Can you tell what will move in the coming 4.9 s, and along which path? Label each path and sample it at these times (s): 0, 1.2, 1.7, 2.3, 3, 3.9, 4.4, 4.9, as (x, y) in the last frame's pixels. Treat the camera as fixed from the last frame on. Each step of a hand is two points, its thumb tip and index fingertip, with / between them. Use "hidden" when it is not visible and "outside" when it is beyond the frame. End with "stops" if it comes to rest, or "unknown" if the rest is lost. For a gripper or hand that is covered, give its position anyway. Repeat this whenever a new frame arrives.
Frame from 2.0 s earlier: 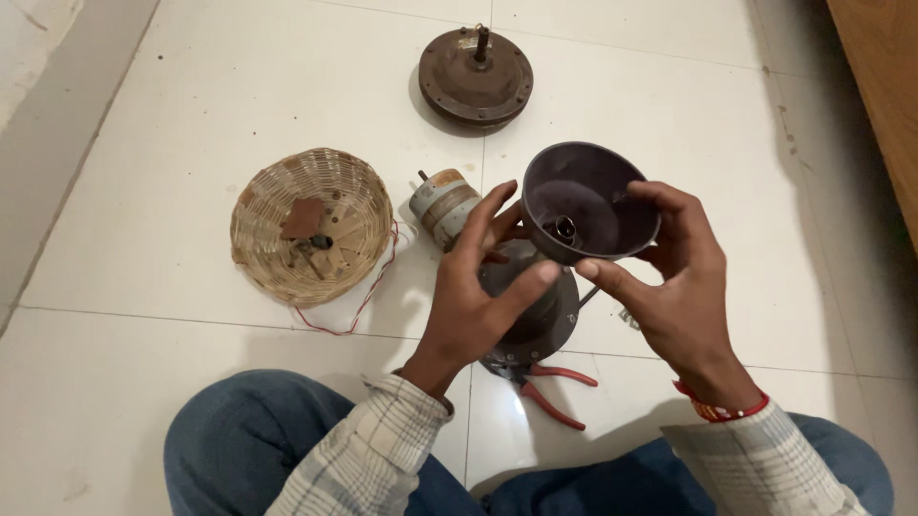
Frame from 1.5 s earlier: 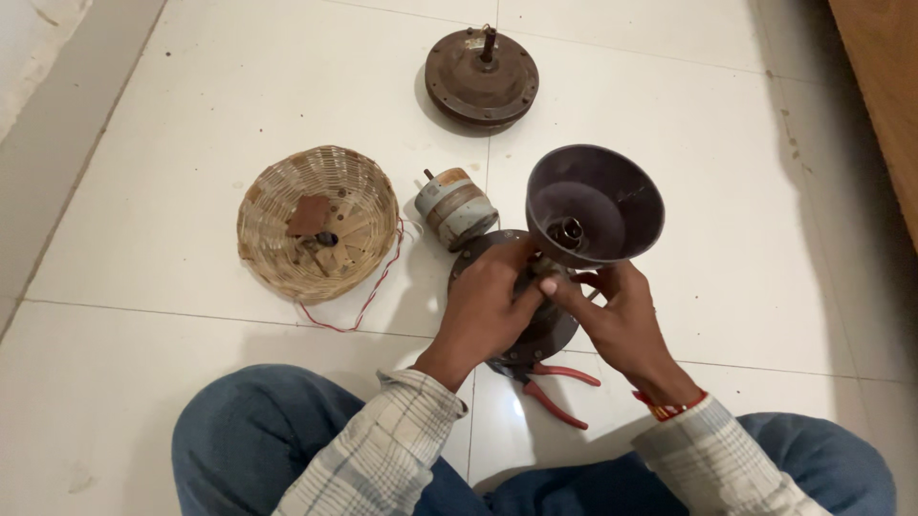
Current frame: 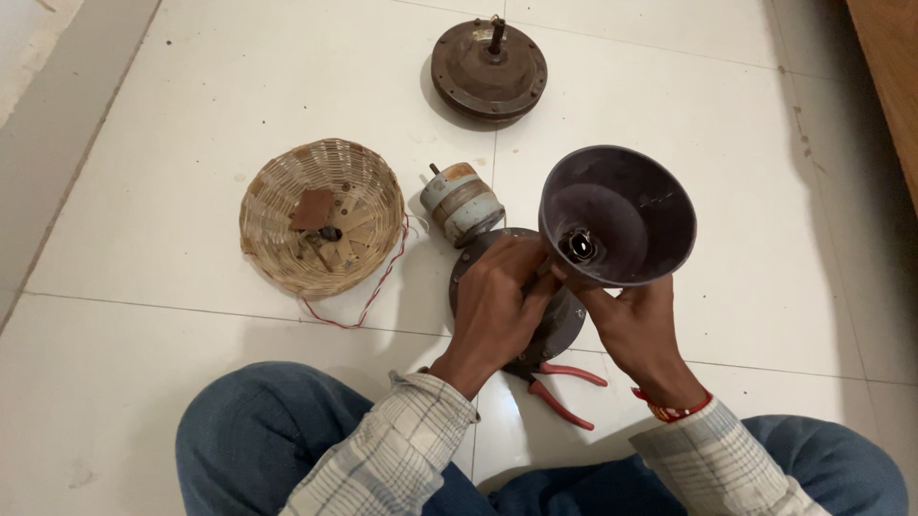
right hand: (558, 273)/(573, 226) (561, 279)/(573, 237) (563, 277)/(574, 233) (562, 277)/(569, 236) (562, 273)/(565, 239) (560, 282)/(724, 155) (551, 276)/(621, 130) (557, 275)/(592, 138)

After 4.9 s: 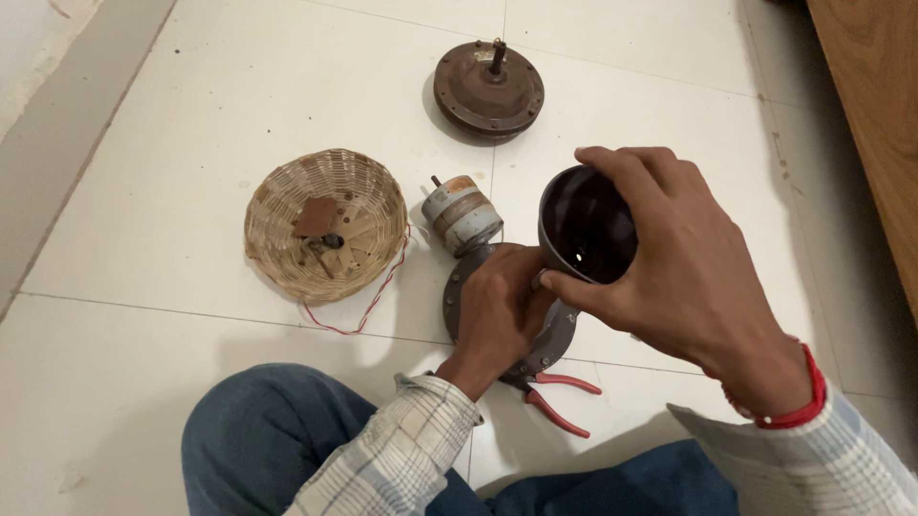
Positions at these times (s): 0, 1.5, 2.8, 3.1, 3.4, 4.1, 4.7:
dark purple fan canopy cup: (595, 225) (592, 236) (605, 235) (594, 238) (600, 222) (597, 199) (599, 245)
left hand: (553, 283)/(560, 262) (559, 285)/(555, 262) (571, 284)/(568, 266) (567, 283)/(569, 269) (565, 279)/(567, 262) (580, 277)/(572, 267) (563, 292)/(571, 277)
right hand: (552, 286)/(586, 156) (573, 301)/(570, 159) (613, 335)/(561, 162) (595, 307)/(555, 168) (575, 282)/(608, 144) (563, 241)/(638, 141) (593, 314)/(589, 144)

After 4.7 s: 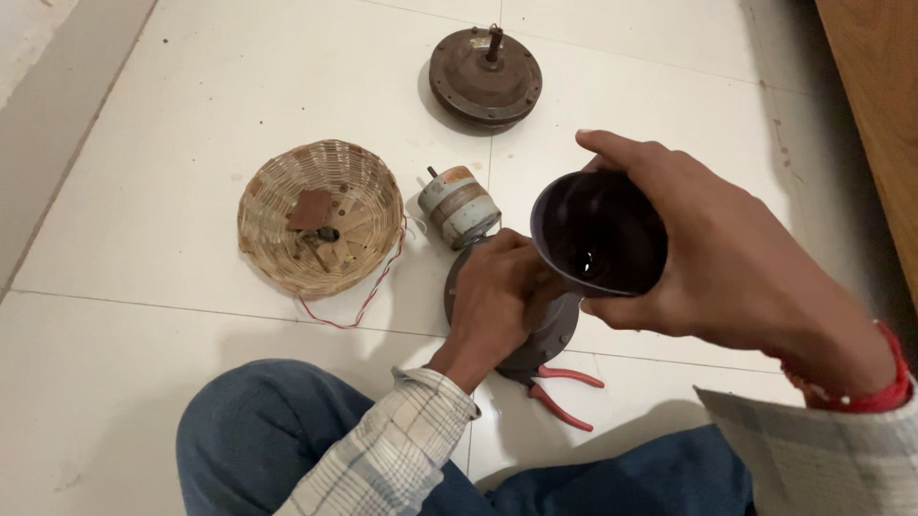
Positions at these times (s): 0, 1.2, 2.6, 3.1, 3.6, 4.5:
dark purple fan canopy cup: (598, 235) (698, 195) (628, 290) stops
dark grey fan canopy cup: hidden hidden (521, 291) (531, 291) (540, 289) (558, 293)
left hand: (563, 283)/(570, 268) (589, 273)/(579, 240) (497, 329)/(488, 270) (502, 317)/(494, 271) (512, 319)/(502, 260) (557, 261)/(511, 254)
right hand: (593, 305)/(588, 132) (645, 221)/(752, 145) (514, 343)/(546, 252) (518, 333)/(556, 253) (527, 333)/(564, 253) (558, 313)/(587, 246)

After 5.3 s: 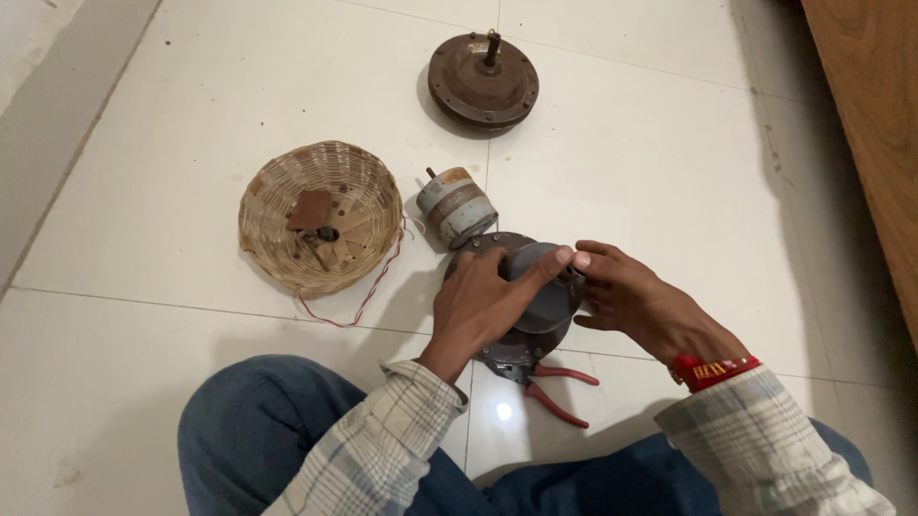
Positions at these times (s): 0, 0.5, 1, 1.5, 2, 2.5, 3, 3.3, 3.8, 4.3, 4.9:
dark grey fan canopy cup: (546, 290) (555, 287) (567, 280) (625, 238) (649, 280) (722, 328) stops
left hand: (564, 262)/(506, 270) (559, 252)/(512, 266) (541, 233)/(517, 251) (525, 212)/(546, 218) (556, 275)/(555, 232) (554, 270)/(555, 242) (539, 260)/(541, 230) (540, 260)/(548, 227) (509, 283)/(516, 270) stops
right hand: (584, 254)/(575, 256) (578, 254)/(587, 250) (565, 259)/(586, 243) (697, 185)/(635, 199) (688, 250)/(674, 274) (603, 282)/(615, 256) (534, 301)/(535, 275) (537, 297)/(537, 284) stops

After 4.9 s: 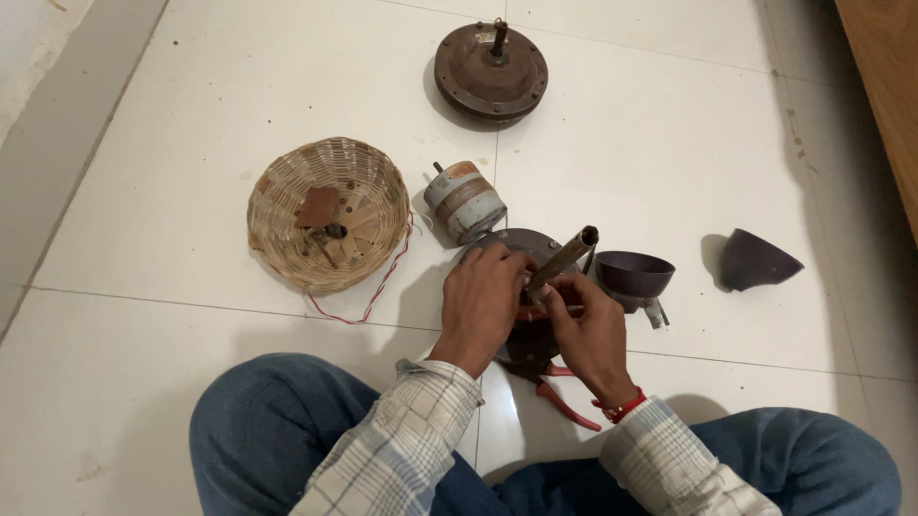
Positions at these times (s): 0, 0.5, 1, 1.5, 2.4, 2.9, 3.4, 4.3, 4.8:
left hand: (521, 273)/(526, 265) (520, 278)/(528, 264) (525, 277)/(527, 270) (523, 277)/(526, 267) (523, 277)/(527, 261) (521, 292)/(527, 263) (518, 287)/(519, 267) (515, 280)/(505, 275) (518, 280)/(509, 276)

